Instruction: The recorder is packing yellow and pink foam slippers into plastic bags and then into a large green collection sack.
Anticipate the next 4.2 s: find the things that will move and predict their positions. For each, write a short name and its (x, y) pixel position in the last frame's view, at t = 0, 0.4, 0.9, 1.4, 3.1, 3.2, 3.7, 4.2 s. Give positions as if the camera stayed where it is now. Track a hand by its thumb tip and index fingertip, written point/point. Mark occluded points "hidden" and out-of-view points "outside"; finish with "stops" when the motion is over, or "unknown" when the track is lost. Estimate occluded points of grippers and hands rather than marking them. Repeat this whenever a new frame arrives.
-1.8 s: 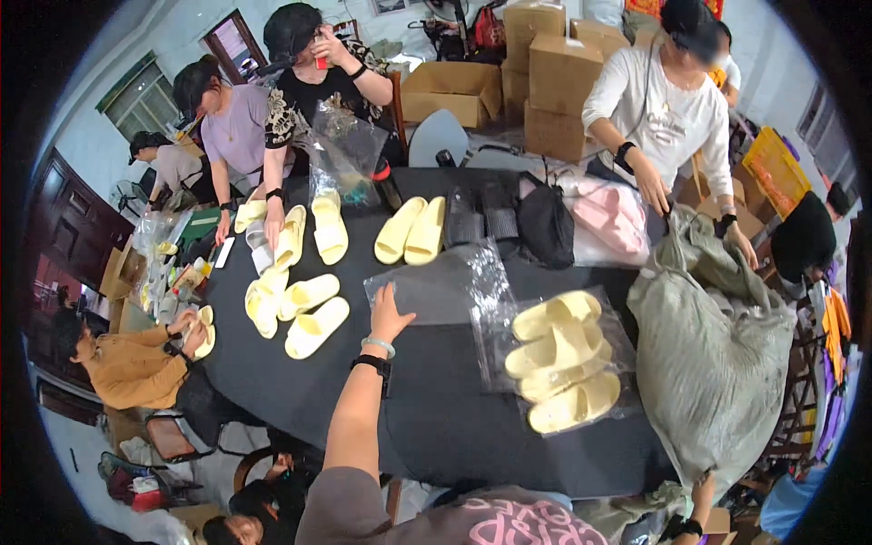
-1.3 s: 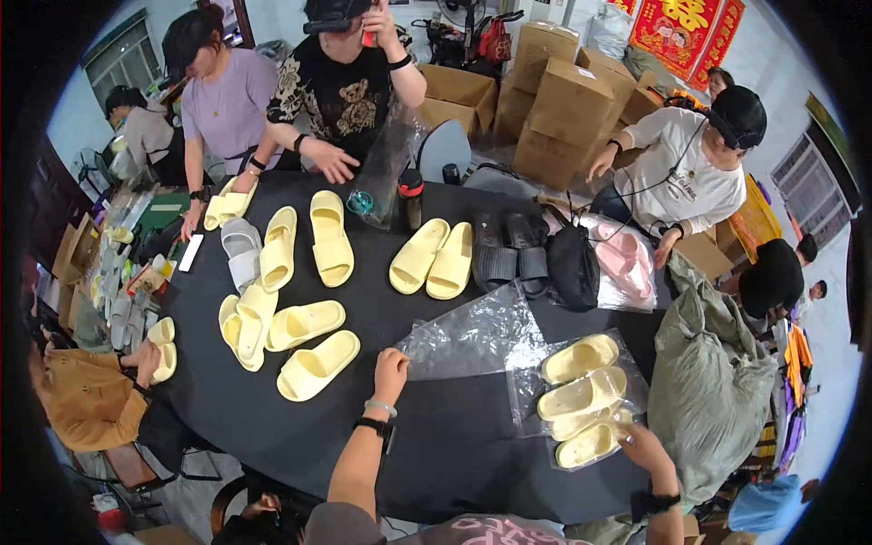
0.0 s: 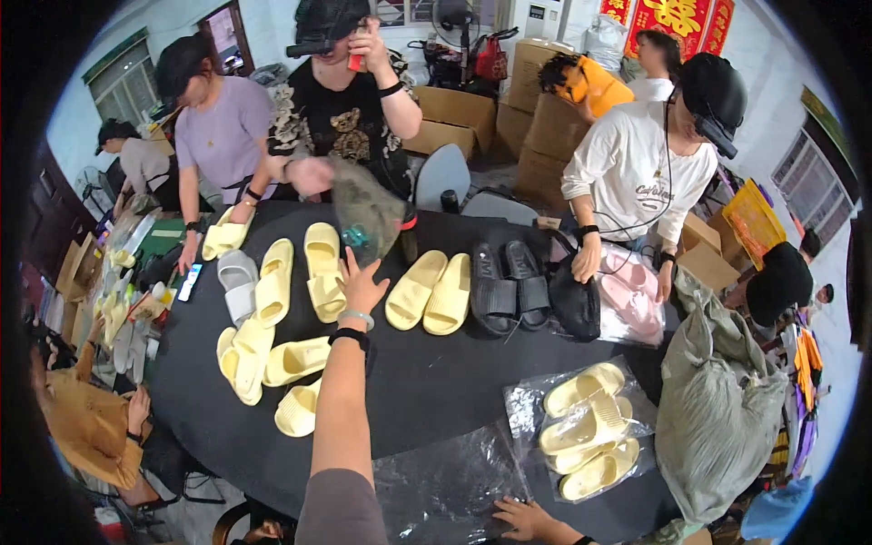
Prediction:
pair of yellow foam slippers: (595, 461) (595, 461) (595, 461) (595, 461) (591, 450) (588, 446) (588, 461) (609, 496)
clear plastic bag: (362, 211) (306, 246) (363, 400) (440, 509) (451, 486) (457, 493) (453, 527) (471, 505)
clear plastic bag: (598, 462) (598, 462) (598, 462) (598, 462) (593, 452) (591, 450) (591, 461) (608, 498)
left hand: (386, 281)/(378, 260) (339, 246)/(331, 257) (336, 439)/(329, 438) (425, 534)/(415, 519) (364, 497)/(349, 481) (369, 508)/(358, 492) outside/(358, 544) (371, 501)/(371, 495)
right hand: (504, 533)/(497, 515) (510, 527)/(502, 512) (508, 519)/(497, 503) (506, 516)/(494, 501) (612, 464)/(636, 464) (596, 464)/(620, 461) (613, 482)/(626, 468) (626, 520)/(620, 511)

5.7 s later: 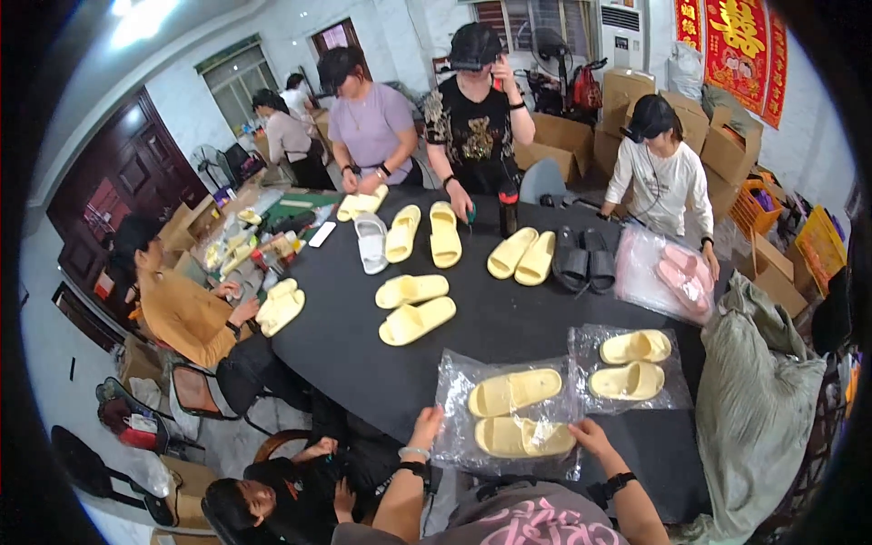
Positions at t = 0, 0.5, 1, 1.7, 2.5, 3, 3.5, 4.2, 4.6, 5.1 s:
pair of yellow foam slippers: (519, 414) (526, 412) (531, 421) (528, 416) (638, 414) (523, 402) (537, 398) (511, 398) (469, 325) (459, 281)
left hand: (442, 407)/(443, 414) (448, 408)/(448, 415) (449, 420)/(445, 412) (484, 429)/(464, 401) (480, 437)/(462, 401) (472, 435)/(457, 404) (505, 409)/(499, 383) (509, 398)/(507, 398) (460, 321)/(459, 319) (499, 447)/(511, 413)
right hand: (569, 432)/(576, 431) (570, 453)/(569, 450) (589, 466)/(581, 464) (542, 425)/(528, 405) (638, 414)/(643, 405) (536, 421)/(545, 406) (553, 462)/(551, 433) (563, 462)/(557, 441) (565, 463)/(560, 442) (586, 438)/(586, 428)

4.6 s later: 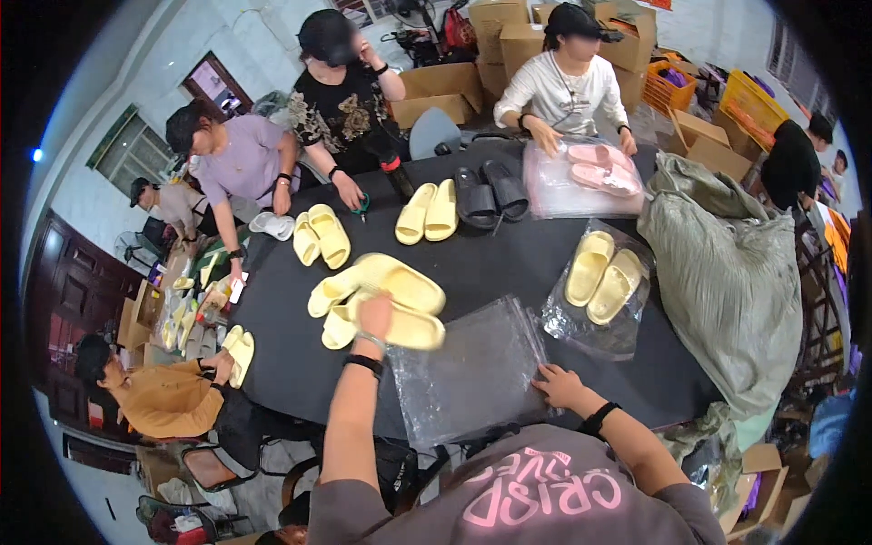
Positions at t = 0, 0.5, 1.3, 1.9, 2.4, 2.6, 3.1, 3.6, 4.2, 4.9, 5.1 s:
pair of yellow foam slippers: (398, 302) (372, 265) stops
pair of yellow foam slippers: (602, 277) (602, 277) (633, 274) (524, 357) (491, 398) (494, 395) (497, 394) (464, 382) (467, 378) (494, 373) (549, 366)
clear plastic bag: (598, 292) (598, 292) (632, 277) (533, 344) (502, 386) (501, 384) (502, 382) (474, 376) (474, 360) (480, 356) (473, 364)
left hand: (387, 303)/(386, 301) (475, 408)/(473, 372) (481, 415)/(476, 376) (458, 389)/(456, 384) (430, 389)/(433, 387) (438, 378)/(439, 381) (432, 377)/(436, 378) (400, 363)/(396, 359) (428, 392)/(415, 379) (429, 397)/(421, 382) (431, 401)/(418, 386)
right hand: (548, 401)/(534, 382) (557, 370)/(555, 360) (624, 301)/(617, 298) (597, 294)/(588, 305) (546, 378)/(555, 369) (546, 360)/(559, 346) (543, 361)/(544, 362) (540, 335)/(531, 347) (507, 393)/(490, 366) (497, 379)/(497, 370) (552, 369)/(551, 358)

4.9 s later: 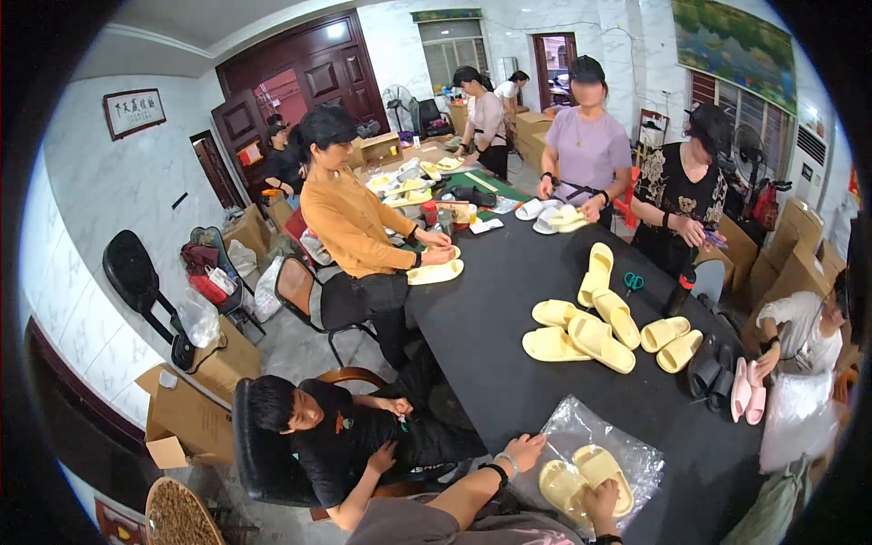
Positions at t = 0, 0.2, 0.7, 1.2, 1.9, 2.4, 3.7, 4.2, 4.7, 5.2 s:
pair of yellow foam slippers: (586, 486) (615, 518) (640, 493) (581, 488) (583, 491) (580, 391) (576, 294) stops
left hand: (537, 454)/(544, 439) (536, 459)/(542, 440) (530, 457)/(539, 435) (535, 460)/(544, 438) (590, 490)/(592, 491) (584, 368)/(582, 368) (539, 500)/(577, 483) (540, 496)/(576, 478) (535, 493)/(573, 475) (533, 494)/(570, 473)
right hand: (586, 492)/(594, 487) (618, 522)/(626, 515) (636, 517)/(642, 512) (587, 505)/(597, 497) (597, 530)/(623, 522) (589, 534)/(615, 521) outside unknown

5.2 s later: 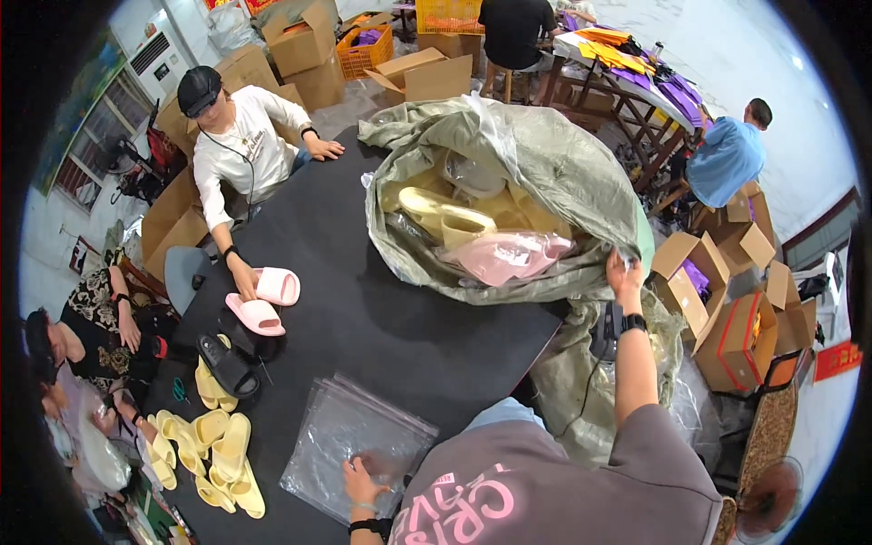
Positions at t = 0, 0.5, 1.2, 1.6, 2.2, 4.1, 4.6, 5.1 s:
large green woven sack: (507, 198) (484, 201) stops
pair of pink foam slippers: (510, 256) (468, 269) outside (276, 526) (326, 456) (335, 459) stops
clear plastic bag: (512, 256) (504, 248) (412, 342) (338, 449) (358, 427) (333, 469) stops
left hand: (389, 489)/(358, 460) (389, 488)/(363, 460) (395, 481)/(369, 458) (388, 478)/(364, 466) (344, 491)/(340, 489) unknown
right hand: (632, 256)/(623, 247) (535, 261)/(540, 232) (413, 377)/(410, 374) (317, 426)/(283, 430) (389, 400)/(392, 394) outside/(250, 528) unknown

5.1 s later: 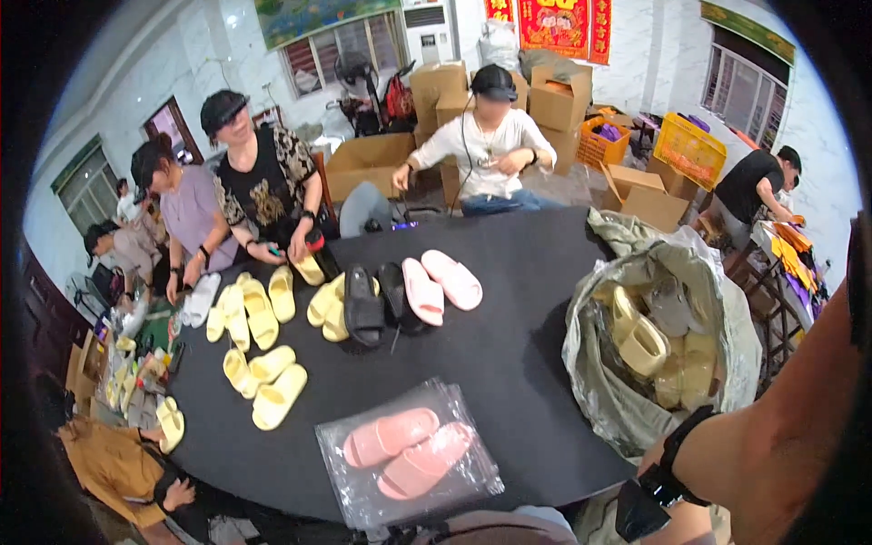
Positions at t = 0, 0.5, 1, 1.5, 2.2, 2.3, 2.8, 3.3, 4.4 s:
pair of pink foam slippers: (409, 450) (409, 450) (409, 450) (409, 450) (409, 450) (409, 450) (409, 450) (392, 454) (468, 446)
clear plastic bag: (406, 455) (406, 455) (406, 455) (406, 455) (406, 455) (406, 455) (399, 458) (387, 455) (393, 465)
left hand: (338, 509)/(340, 495) (349, 490)/(343, 481) outside outside/(171, 479) (371, 497)/(356, 478) (369, 493)/(354, 474) (372, 491)/(352, 474) (368, 494)/(348, 472) (386, 497)/(369, 477)

